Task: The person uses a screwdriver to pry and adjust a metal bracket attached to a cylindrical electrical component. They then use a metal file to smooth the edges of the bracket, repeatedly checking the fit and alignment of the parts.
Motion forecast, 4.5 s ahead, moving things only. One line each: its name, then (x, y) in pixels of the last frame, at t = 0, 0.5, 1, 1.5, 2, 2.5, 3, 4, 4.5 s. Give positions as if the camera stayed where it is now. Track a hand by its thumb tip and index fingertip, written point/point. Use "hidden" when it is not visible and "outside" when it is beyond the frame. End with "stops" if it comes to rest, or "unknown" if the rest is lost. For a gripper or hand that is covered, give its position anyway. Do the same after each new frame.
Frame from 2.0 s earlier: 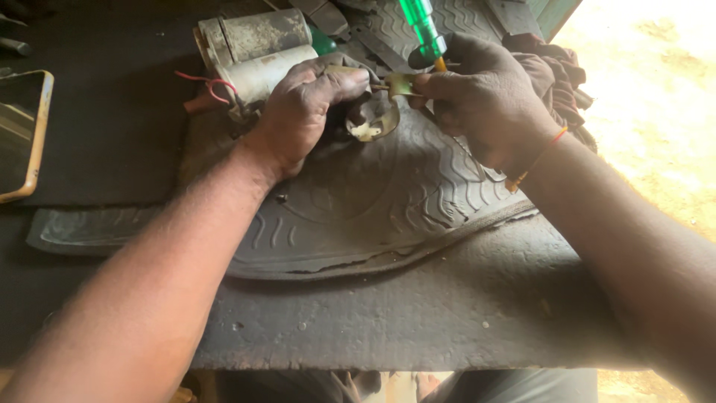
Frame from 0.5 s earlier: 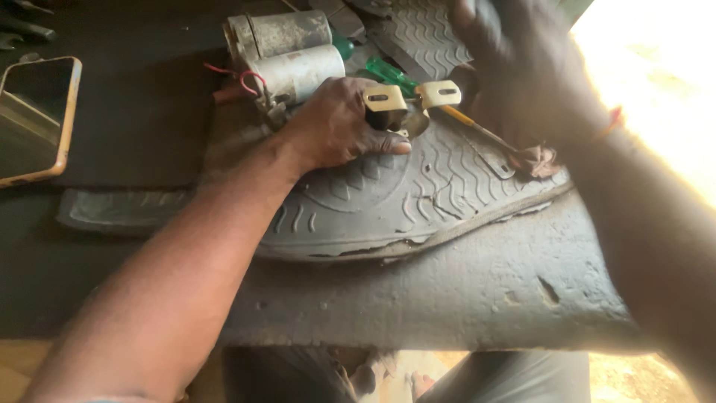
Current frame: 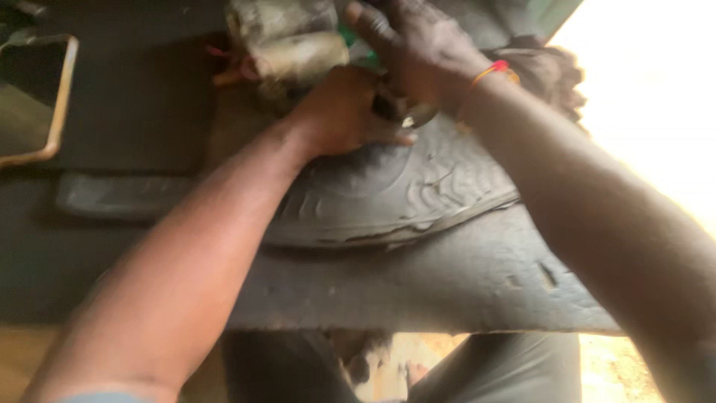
metal clamp bracket: (405, 113) (422, 108) (409, 113) (409, 77) (413, 87) (410, 92) (415, 92) (409, 98) (427, 81)
left hand: (405, 150)/(390, 118) (412, 151)/(411, 125) (408, 149)/(402, 117) (411, 100)/(412, 87) (416, 110)/(420, 70) (424, 129)/(418, 72) (405, 110)/(408, 63) (403, 90)/(405, 67) (401, 77)/(407, 77)
right hand: (362, 71)/outside (357, 32)/outside (396, 44)/outside (460, 96)/(485, 16) (410, 144)/(426, 52) (410, 151)/(423, 66) (412, 142)/(440, 34) (445, 77)/(442, 65) (464, 71)/(449, 60)

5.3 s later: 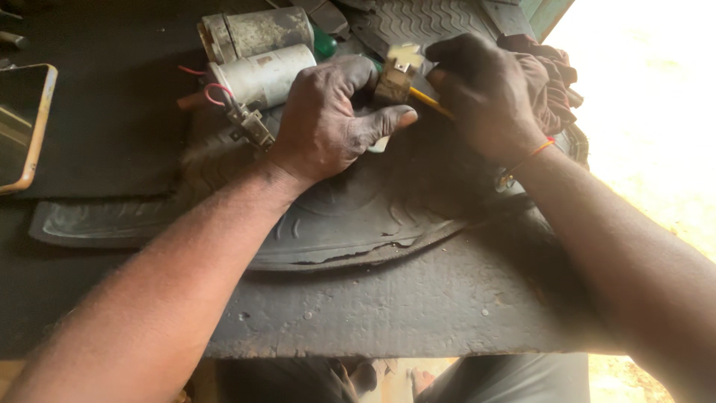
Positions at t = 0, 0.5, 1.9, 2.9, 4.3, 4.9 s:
metal clamp bracket: (392, 90) (391, 107) (380, 98) (370, 93) (370, 96) (377, 96)
green-handled screwdriver: (412, 92) (411, 87) (433, 9) (425, 47) stops
long hacksaw blade: (375, 45) (375, 45) (375, 45) (375, 45) (510, 98) (542, 103)
left hand: (408, 118)/(384, 99) (399, 128)/(386, 118) (396, 122)/(382, 110) (387, 109)/(370, 111) (387, 114)/(376, 109) (392, 113)/(367, 122)
right hand: (438, 79)/(436, 63) (433, 101)/(443, 94) (437, 84)/(446, 86) (450, 92)/(452, 81) (412, 101)/(416, 105) (404, 92)/(404, 90)

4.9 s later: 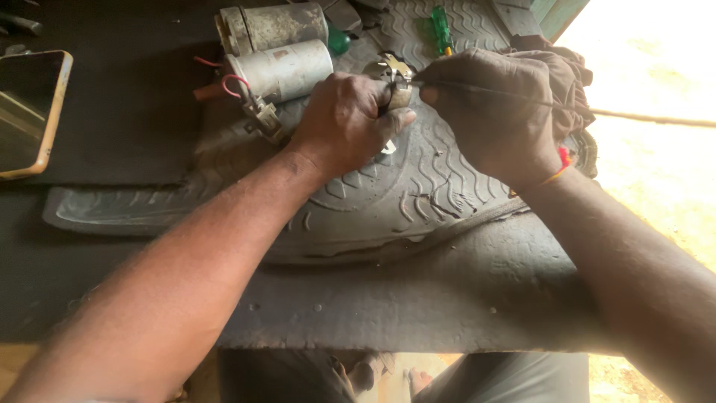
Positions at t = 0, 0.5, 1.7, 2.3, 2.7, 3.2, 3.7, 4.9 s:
long hacksaw blade: (565, 107) (563, 112) (561, 114) (569, 98) (574, 126) (567, 122) (573, 107) (577, 55)
right hand: (426, 92)/(426, 90) (423, 94)/(426, 91) (424, 92)/(423, 90) (429, 85)/(430, 80) (440, 91)/(440, 84) (434, 100)/(433, 94) (433, 91)/(431, 90) (439, 86)/(434, 75)

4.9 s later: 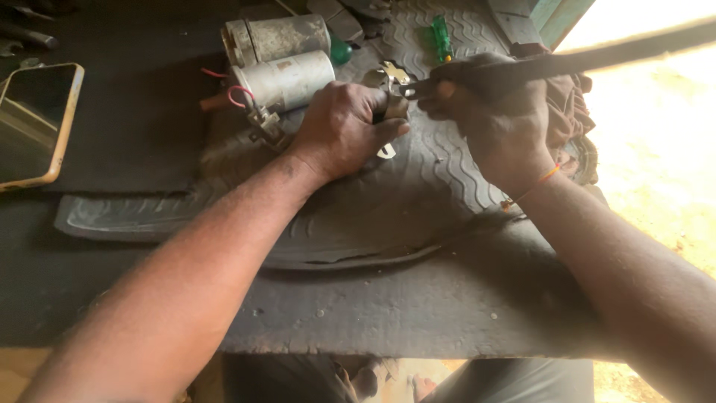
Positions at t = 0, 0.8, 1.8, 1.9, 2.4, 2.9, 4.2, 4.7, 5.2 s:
long hacksaw blade: (571, 63) (538, 230) (536, 229) (538, 224) (539, 224) (539, 219) (526, 237) (549, 154) (540, 195)
left hand: (410, 127)/(390, 121) (406, 127)/(380, 132) (405, 128)/(393, 126) (405, 127)/(394, 126) (409, 127)/(391, 123) (408, 126)/(387, 127) (400, 130)/(391, 127) (395, 136)/(400, 120) (415, 127)/(400, 124)
right hand: (437, 95)/(432, 84) (413, 119)/(409, 108) (411, 122)/(407, 107) (410, 121)/(407, 106) (412, 118)/(408, 102) (413, 115)/(412, 107) (403, 125)/(398, 118) (429, 118)/(430, 116) (443, 105)/(442, 99)

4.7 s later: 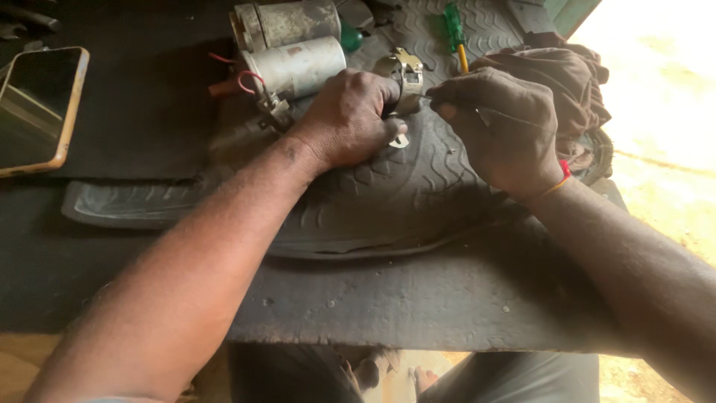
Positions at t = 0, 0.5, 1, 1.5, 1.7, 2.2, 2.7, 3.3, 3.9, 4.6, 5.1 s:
long hacksaw blade: (565, 143) (554, 187) (544, 226) (539, 233) (539, 230) (577, 224) (568, 210) (589, 95) (582, 98) (585, 80) (587, 71)
left hand: (403, 124)/(408, 108) (424, 114)/(409, 112) (424, 117)/(406, 113) (421, 117)/(388, 119) (419, 115)/(396, 114) (419, 119)/(402, 118) (419, 122)/(422, 109) (417, 120)/(401, 116) (420, 122)/(404, 103) (418, 121)/(405, 107) (419, 118)/(415, 107)
right hand: (439, 105)/(441, 103) (454, 92)/(453, 86) (435, 106)/(441, 100) (431, 106)/(439, 101) (431, 103)/(438, 96) (429, 113)/(432, 111) (422, 99)/(424, 88) (461, 74)/(452, 70) (441, 79)/(434, 69) (440, 75)/(433, 69) (439, 79)/(431, 79)

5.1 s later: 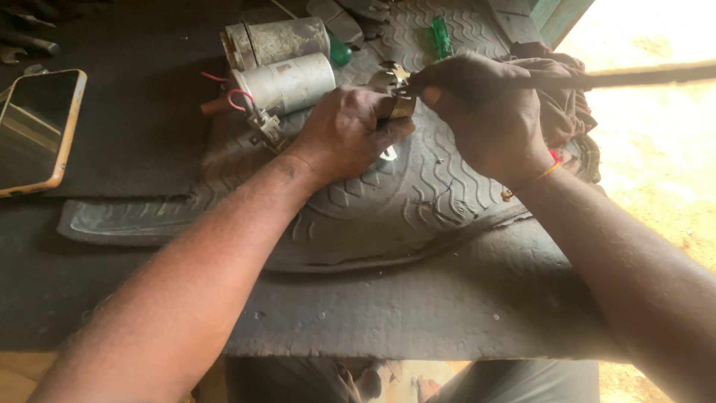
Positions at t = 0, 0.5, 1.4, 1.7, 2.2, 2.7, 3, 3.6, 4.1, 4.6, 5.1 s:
long hacksaw blade: (571, 81) (570, 107) (562, 134) (575, 64) (555, 53) (548, 56) (555, 61) (535, 50) (520, 45) (516, 47) (511, 49)
left hand: (410, 128)/(406, 117) (413, 127)/(402, 121) (407, 129)/(411, 114) (400, 133)/(406, 117) (399, 137)/(407, 119) (397, 137)/(403, 123) (395, 137)/(400, 122) (399, 135)/(408, 118) (398, 135)/(404, 118) (397, 136)/(392, 124) (397, 135)/(408, 118)
right hand: (428, 90)/(420, 90) (425, 93)/(423, 94) (420, 104)/(417, 92) (451, 81)/(439, 82) (453, 90)/(446, 84) (437, 99)/(433, 96) (435, 102)/(429, 99) (438, 96)/(431, 91) (435, 89)/(429, 84) (429, 89)/(423, 86) (428, 89)/(425, 84)

